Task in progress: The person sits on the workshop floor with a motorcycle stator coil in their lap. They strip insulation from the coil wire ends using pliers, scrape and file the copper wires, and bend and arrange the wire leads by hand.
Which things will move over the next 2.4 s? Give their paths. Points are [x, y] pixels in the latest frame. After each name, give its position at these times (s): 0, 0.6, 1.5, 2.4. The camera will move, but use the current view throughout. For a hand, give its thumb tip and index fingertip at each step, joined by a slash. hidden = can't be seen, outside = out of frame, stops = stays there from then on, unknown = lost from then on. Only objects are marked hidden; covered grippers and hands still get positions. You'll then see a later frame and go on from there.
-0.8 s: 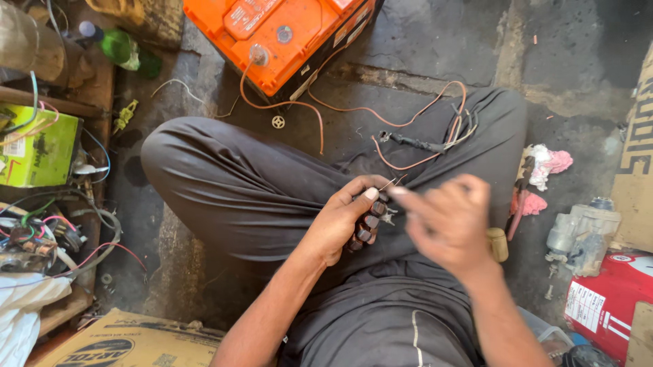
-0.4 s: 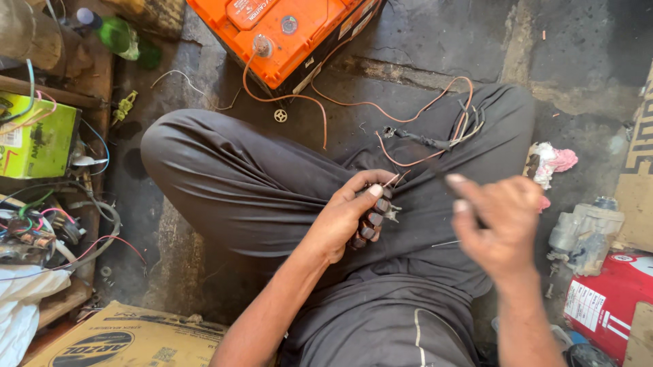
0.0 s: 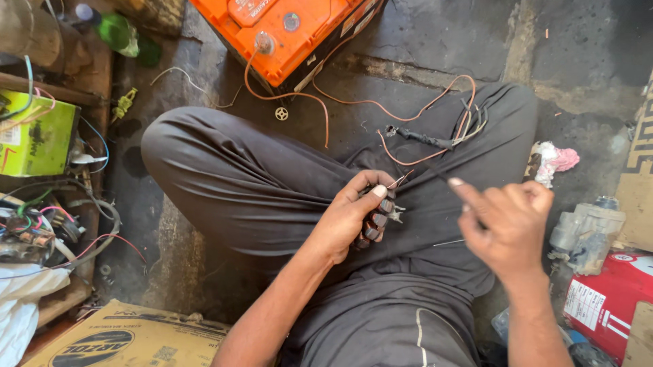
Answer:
thin dark metal file: [440, 174] [447, 173] [441, 179] [379, 174]
right hand: [461, 207]/[452, 181] [463, 204]/[453, 180] [460, 208]/[447, 182] [427, 205]/[412, 180]

